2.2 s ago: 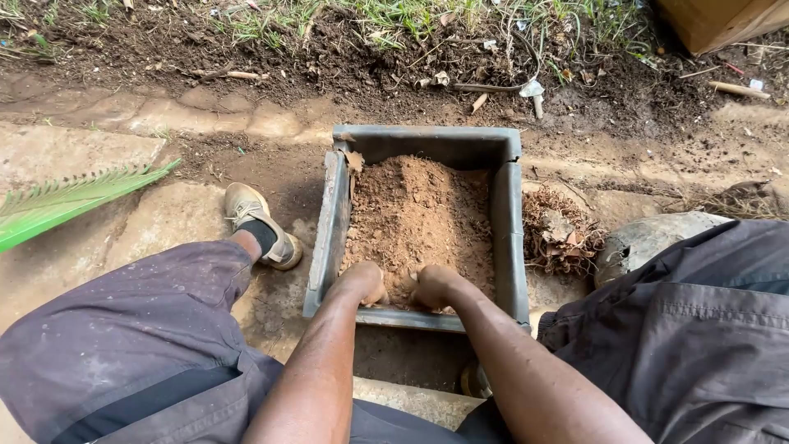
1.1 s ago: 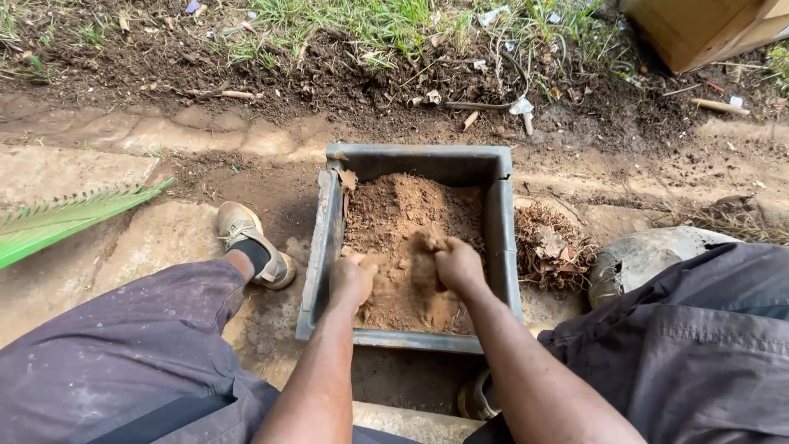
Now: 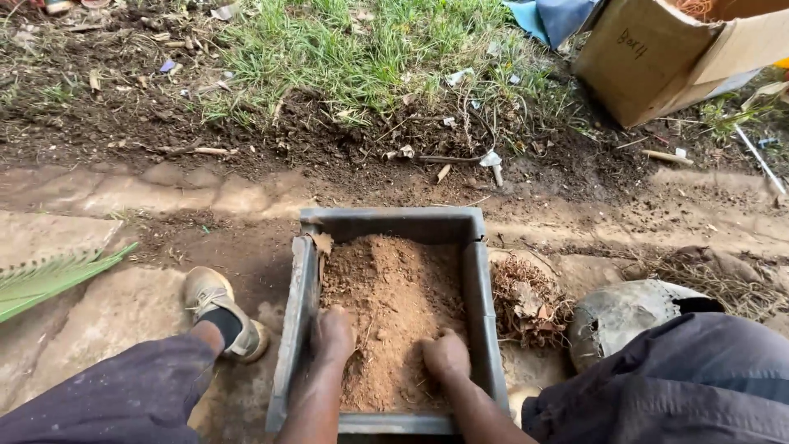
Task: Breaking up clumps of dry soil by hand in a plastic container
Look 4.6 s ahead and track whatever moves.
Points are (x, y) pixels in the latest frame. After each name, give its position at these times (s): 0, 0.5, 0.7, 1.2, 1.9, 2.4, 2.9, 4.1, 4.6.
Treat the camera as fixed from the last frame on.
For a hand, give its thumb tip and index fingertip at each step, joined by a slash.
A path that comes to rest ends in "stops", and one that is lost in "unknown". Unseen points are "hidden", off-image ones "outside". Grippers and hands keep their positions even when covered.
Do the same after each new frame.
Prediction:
dry reddish-brown soil: (391, 321) (389, 326) (391, 324) (385, 326) (386, 320) (394, 317) (392, 312) (395, 294) (394, 313)
left hand: (348, 318)/(349, 319) (348, 310)/(340, 313) (347, 314)/(331, 309) (348, 336)/(347, 364) (343, 335)/(340, 342) (346, 315)/(348, 314) (352, 354)/(337, 356) (370, 280)/(360, 288) (363, 350)/(345, 362)
right hand: (425, 346)/(444, 334) (426, 343)/(417, 323) (429, 344)/(421, 340) (414, 355)/(414, 352) (429, 341)/(446, 323) (426, 317)/(431, 313) (397, 349)/(415, 354) (417, 287)/(421, 300) (386, 346)/(405, 365)

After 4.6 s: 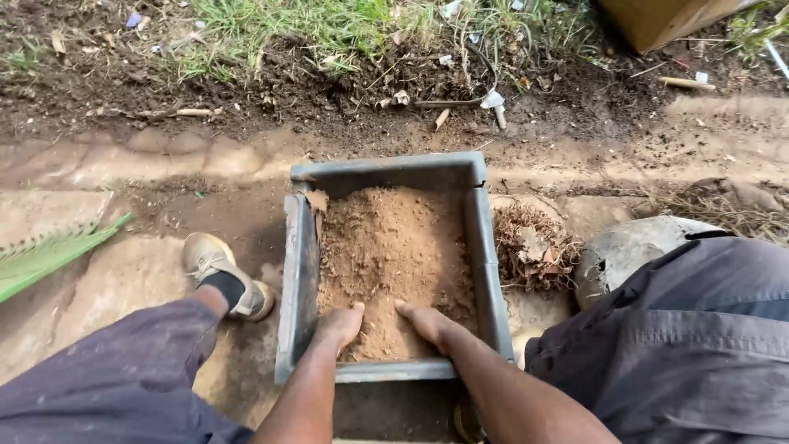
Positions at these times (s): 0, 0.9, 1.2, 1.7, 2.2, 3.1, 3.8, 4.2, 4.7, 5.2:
dry reddish-brown soil: (391, 271) (386, 274) (384, 269) (385, 273) (395, 269) (396, 266) (392, 268) (375, 257) (373, 257) (377, 275)
left hand: (361, 308)/(346, 321) (347, 253)/(338, 254) (357, 280)/(352, 280) (359, 271)/(366, 272) (376, 267)/(379, 267) (376, 255)/(375, 255) (327, 240)/(329, 251) (334, 252)/(318, 269) (341, 256)/(338, 279) (347, 255)/(346, 257)
right hand: (383, 303)/(405, 321) (428, 283)/(440, 276) (397, 284)/(411, 278) (411, 269)/(410, 268) (422, 253)/(408, 282) (520, 215)/(498, 219) (443, 217)/(454, 233) (412, 241)/(442, 258) (408, 235)/(415, 256) (403, 250)/(416, 240)

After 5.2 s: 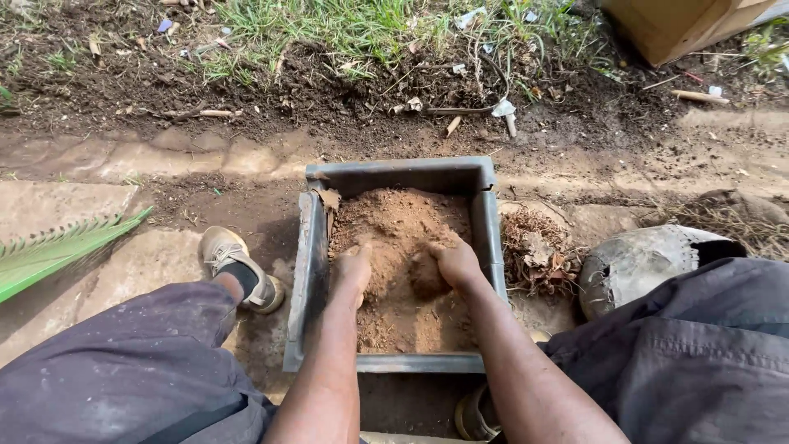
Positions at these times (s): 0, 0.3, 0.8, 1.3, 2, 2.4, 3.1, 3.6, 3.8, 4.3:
left hand: (371, 251)/(368, 254) (359, 260)/(374, 272) (376, 274)/(374, 260) (371, 293)/(378, 284) (395, 255)/(405, 248) (377, 227)/(399, 244) (391, 228)/(392, 233) (358, 247)/(358, 244) (362, 268)/(360, 271) (372, 277)/(354, 287)
right hand: (425, 249)/(436, 241) (435, 256)/(435, 245) (430, 262)/(428, 236) (427, 253)/(425, 241) (410, 258)/(414, 267) (400, 278)/(404, 265) (548, 248)/(548, 237) (539, 237)/(557, 221) (443, 252)/(450, 248) (438, 266)/(457, 286)

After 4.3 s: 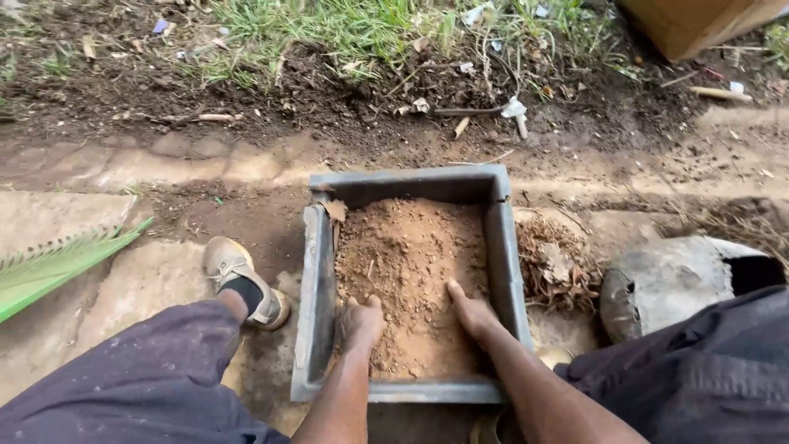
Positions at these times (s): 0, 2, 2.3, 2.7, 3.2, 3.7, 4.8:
dry reddish-brown soil: (412, 286) (422, 313) (412, 301) (422, 294) (423, 293) (413, 291) (424, 296)
left hand: (377, 299)/(357, 306) (382, 261)/(369, 278) (356, 330)/(339, 315) (378, 362)/(372, 363) (392, 302)/(390, 301) (372, 338)/(353, 335) (382, 318)/(375, 300)
right hand: (447, 286)/(466, 304) (439, 261)/(432, 278) (441, 326)/(453, 337) (432, 370)/(448, 365) (428, 302)/(437, 301) (440, 341)/(453, 339) (438, 316)/(437, 314)

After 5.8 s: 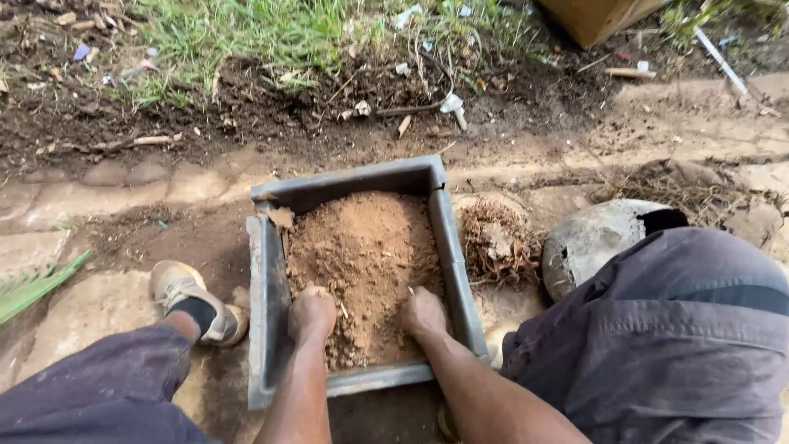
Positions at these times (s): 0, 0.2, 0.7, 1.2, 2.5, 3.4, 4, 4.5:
left hand: (325, 304)/(329, 298) (324, 301)/(328, 295) (347, 296)/(341, 308) (349, 277)/(339, 267) (352, 289)/(346, 292) (336, 312)/(324, 315) (323, 274)/(326, 271) (326, 296)/(322, 273)
right hand: (410, 305)/(415, 308) (391, 315)/(392, 325) (406, 297)/(403, 305) (401, 274)/(388, 272) (384, 294)/(398, 282) (387, 297)/(399, 294) (384, 301)/(374, 294) (402, 302)/(410, 289)

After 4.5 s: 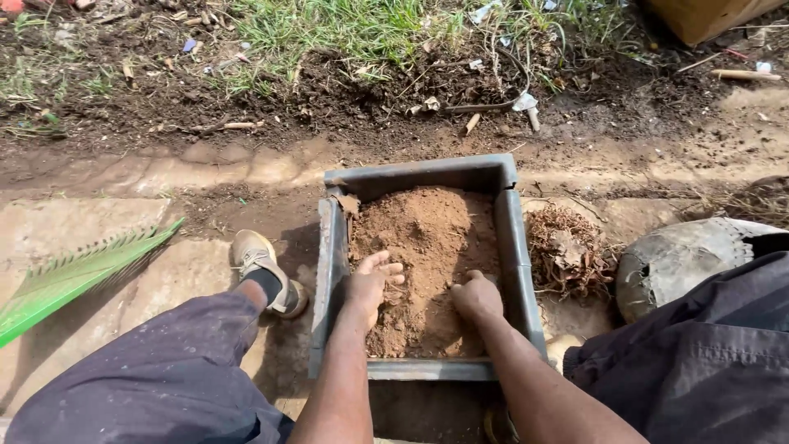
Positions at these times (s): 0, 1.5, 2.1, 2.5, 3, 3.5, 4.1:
left hand: (386, 275)/(383, 254) (407, 289)/(403, 291) (419, 311)/(408, 307) (400, 302)/(381, 297) (386, 250)/(369, 242) (402, 256)/(371, 252) (420, 267)/(404, 251)
right hand: (457, 291)/(466, 280) (455, 280)/(462, 280) (431, 297)/(445, 299) (441, 313)/(460, 305) (454, 258)/(474, 245) (443, 264)/(460, 259) (427, 278)/(433, 269)

